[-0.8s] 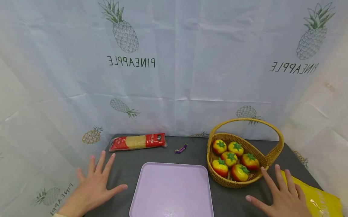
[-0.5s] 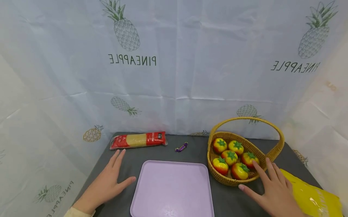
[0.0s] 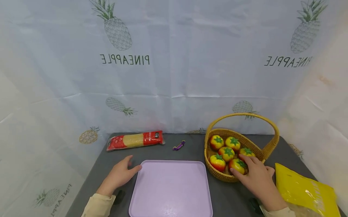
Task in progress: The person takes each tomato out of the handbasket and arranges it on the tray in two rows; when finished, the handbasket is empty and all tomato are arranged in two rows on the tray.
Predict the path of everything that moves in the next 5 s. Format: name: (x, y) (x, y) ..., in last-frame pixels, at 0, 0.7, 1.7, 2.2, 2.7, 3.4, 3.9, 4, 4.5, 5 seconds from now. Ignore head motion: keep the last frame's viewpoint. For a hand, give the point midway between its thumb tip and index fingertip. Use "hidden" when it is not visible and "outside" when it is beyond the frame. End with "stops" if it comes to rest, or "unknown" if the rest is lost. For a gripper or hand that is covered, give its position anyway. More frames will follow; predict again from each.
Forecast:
yellow-red tomato: (237, 167) (236, 165) (236, 165) (237, 162) (214, 153) (167, 161) (155, 168) (154, 170) stops
left hand: (135, 163) (139, 170) stops
right hand: (237, 165) (236, 164) (236, 165) (235, 162) (211, 154) (162, 164) (150, 171) (149, 172) stops

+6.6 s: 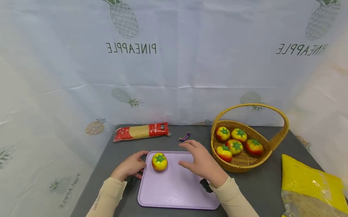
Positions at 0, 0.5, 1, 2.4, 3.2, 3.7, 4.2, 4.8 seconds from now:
yellow-red tomato: (254, 148) (254, 148) (254, 147) (252, 147) (253, 145) (232, 147) (200, 154) (180, 162)
right hand: (179, 156) (238, 146) (250, 147) (250, 150) (250, 147) (230, 149) (198, 157) (178, 165)

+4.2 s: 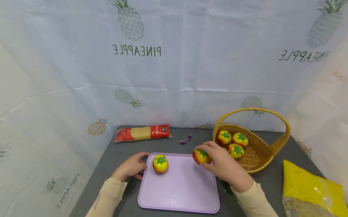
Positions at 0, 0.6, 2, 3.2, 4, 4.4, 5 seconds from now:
yellow-red tomato: (202, 156) (181, 163) stops
right hand: (199, 159) (178, 167) (178, 168) (179, 165) (183, 163) (208, 155) (238, 151)

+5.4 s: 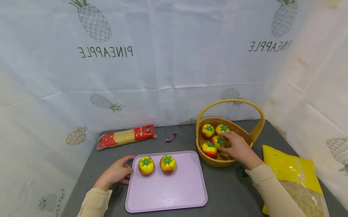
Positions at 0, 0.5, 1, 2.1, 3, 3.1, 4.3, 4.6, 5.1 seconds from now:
yellow-red tomato: (218, 142) (218, 142) (218, 142) (201, 143) (185, 163) stops
right hand: (220, 143) (218, 144) (219, 144) (202, 146) (185, 166) stops

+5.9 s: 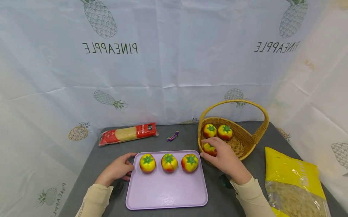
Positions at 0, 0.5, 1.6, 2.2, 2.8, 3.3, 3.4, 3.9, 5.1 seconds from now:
yellow-red tomato: (210, 149) (211, 149) (211, 150) (212, 148) (212, 145) (186, 152) (178, 156) (149, 174) (142, 185)
right hand: (202, 150) (211, 146) (209, 149) (210, 148) (211, 145) (184, 155) (175, 160) (146, 178) (137, 190)

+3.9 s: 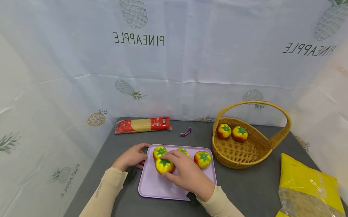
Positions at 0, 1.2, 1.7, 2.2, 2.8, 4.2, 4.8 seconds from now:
yellow-red tomato: (165, 166) (155, 176) stops
right hand: (162, 169) (151, 179) (151, 180) (153, 178) (168, 164) (242, 130) (241, 131)

